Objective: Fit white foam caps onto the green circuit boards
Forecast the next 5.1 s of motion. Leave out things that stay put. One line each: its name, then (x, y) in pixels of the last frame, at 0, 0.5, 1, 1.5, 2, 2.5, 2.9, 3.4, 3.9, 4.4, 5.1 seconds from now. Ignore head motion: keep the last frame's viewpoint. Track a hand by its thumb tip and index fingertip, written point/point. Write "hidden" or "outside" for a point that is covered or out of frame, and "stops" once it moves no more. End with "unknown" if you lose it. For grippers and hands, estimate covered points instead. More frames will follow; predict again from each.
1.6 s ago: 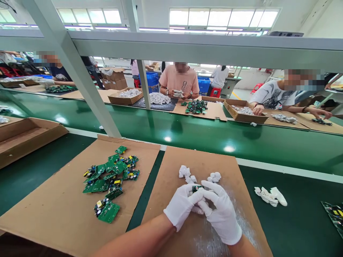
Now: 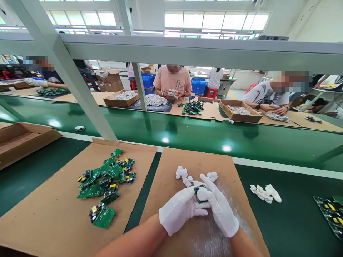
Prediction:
left hand: (200, 190)/(208, 191) (199, 193)/(204, 192) (202, 196)/(207, 197) (203, 194)/(206, 195) (206, 199)/(209, 200) (208, 202)/(210, 202) (203, 194)/(208, 198) (201, 193)/(206, 196) (203, 192)/(207, 195) (200, 192)/(206, 193) (203, 192)/(205, 199)
right hand: (204, 192)/(200, 175) (201, 195)/(197, 180) (200, 198)/(199, 178) (197, 194)/(192, 186) (198, 195)/(194, 184) (200, 194)/(194, 186) (206, 188)/(194, 185) (201, 191)/(193, 187) (201, 190)/(192, 187) (194, 199)/(193, 187) (199, 192)/(191, 187)

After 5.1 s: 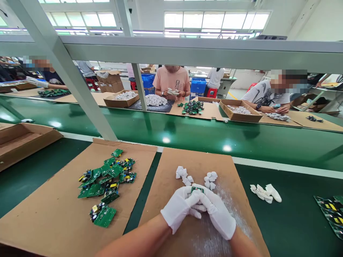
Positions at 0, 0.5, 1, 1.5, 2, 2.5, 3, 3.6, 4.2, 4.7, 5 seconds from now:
green circuit board: (197, 191) (200, 190) (209, 195) (214, 157) (181, 143) (146, 143) stops
white foam cap: (197, 195) (201, 194) (210, 201) (194, 156) (171, 149) (146, 141) stops
green circuit board: hidden hidden hidden hidden hidden hidden (131, 153) (182, 172) (193, 184) (194, 186) (195, 187)
left hand: (203, 192)/(205, 198) (198, 187)/(206, 190) (201, 191)/(203, 193) (189, 150)/(187, 149) (179, 140)/(176, 136) (118, 155)/(117, 151) (137, 154)/(137, 151) (179, 163)/(185, 166) (191, 182)/(191, 179) (196, 186)/(196, 179) (197, 188)/(198, 182)
right hand: (199, 192)/(191, 186) (197, 193)/(193, 186) (212, 185)/(202, 176) (209, 191)/(207, 188) (207, 187)/(204, 186) (200, 196)/(201, 200) (201, 195)/(202, 190) (207, 189)/(200, 190) (206, 190)/(204, 188) (206, 189)/(206, 186) (210, 191)/(206, 184)

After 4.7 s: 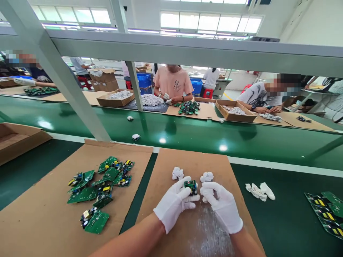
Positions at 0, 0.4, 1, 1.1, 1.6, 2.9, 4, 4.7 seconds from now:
green circuit board: (190, 187) (191, 188) (191, 188) (190, 188) (190, 188) (193, 191) stops
white foam cap: (205, 193) (203, 196) (197, 189) (197, 189) (197, 191) (194, 196) (198, 197) (196, 195)
left hand: (192, 187)/(192, 180) (193, 189)/(194, 183) (197, 191)/(197, 183) (197, 190)/(196, 182) (196, 193)/(195, 180) (200, 194)/(202, 197) (203, 199)/(205, 195) (198, 191)/(200, 196)
right hand: (203, 190)/(202, 186) (207, 191)/(202, 185) (200, 192)/(195, 186) (200, 193)/(197, 186) (200, 195)/(198, 189) (193, 205)/(195, 185) (200, 191)/(192, 183) (195, 199)/(190, 188)

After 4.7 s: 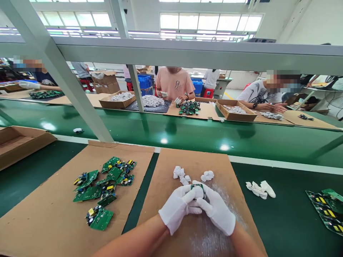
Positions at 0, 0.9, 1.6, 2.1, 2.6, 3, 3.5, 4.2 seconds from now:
green circuit board: (197, 188) (244, 198) (221, 201) (217, 194) (206, 184) (206, 187) (203, 186) (186, 150)
white foam cap: (198, 193) (246, 200) (229, 197) (217, 195) (209, 191) (209, 194) (204, 191) (188, 154)
right hand: (196, 197)/(191, 186) (203, 185)/(195, 187) (202, 189)/(195, 180) (203, 187)/(193, 185) (204, 186)/(194, 194) (201, 188)/(196, 194) (197, 192)/(193, 188) (211, 182)/(210, 171)

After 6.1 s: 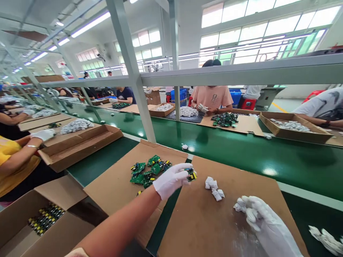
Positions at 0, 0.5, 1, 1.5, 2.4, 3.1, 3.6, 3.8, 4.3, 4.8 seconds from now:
green circuit board: (190, 174) (215, 196) (231, 215) (234, 233) (234, 236) (227, 203) (226, 202) (227, 207) stops
left hand: (189, 173)/(192, 166) (221, 184)/(224, 190) (236, 224)/(238, 212) (243, 250)/(250, 237) (242, 248)/(245, 234) (235, 216)/(236, 201) (232, 212)/(232, 197) (233, 215)/(234, 201) (239, 208)/(242, 207) (241, 209)/(243, 214)

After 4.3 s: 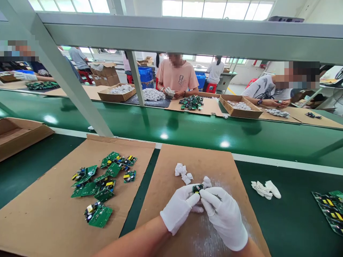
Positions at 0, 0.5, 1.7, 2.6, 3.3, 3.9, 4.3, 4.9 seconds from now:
green circuit board: (197, 190) (197, 191) (203, 193) (204, 201) (203, 195) (203, 190) (204, 194) (204, 190)
left hand: (206, 194)/(209, 189) (208, 194)/(209, 196) (204, 193)/(207, 202) (204, 197)/(211, 194) (211, 200)/(215, 197) (204, 193)/(212, 193) (205, 195)/(213, 196) (204, 191)/(212, 194)
right hand: (206, 197)/(199, 191) (204, 199)/(199, 196) (202, 201)/(200, 181) (210, 195)/(201, 180) (208, 193)/(200, 181) (206, 193)/(194, 191) (201, 199)/(197, 185) (207, 195)/(198, 183)

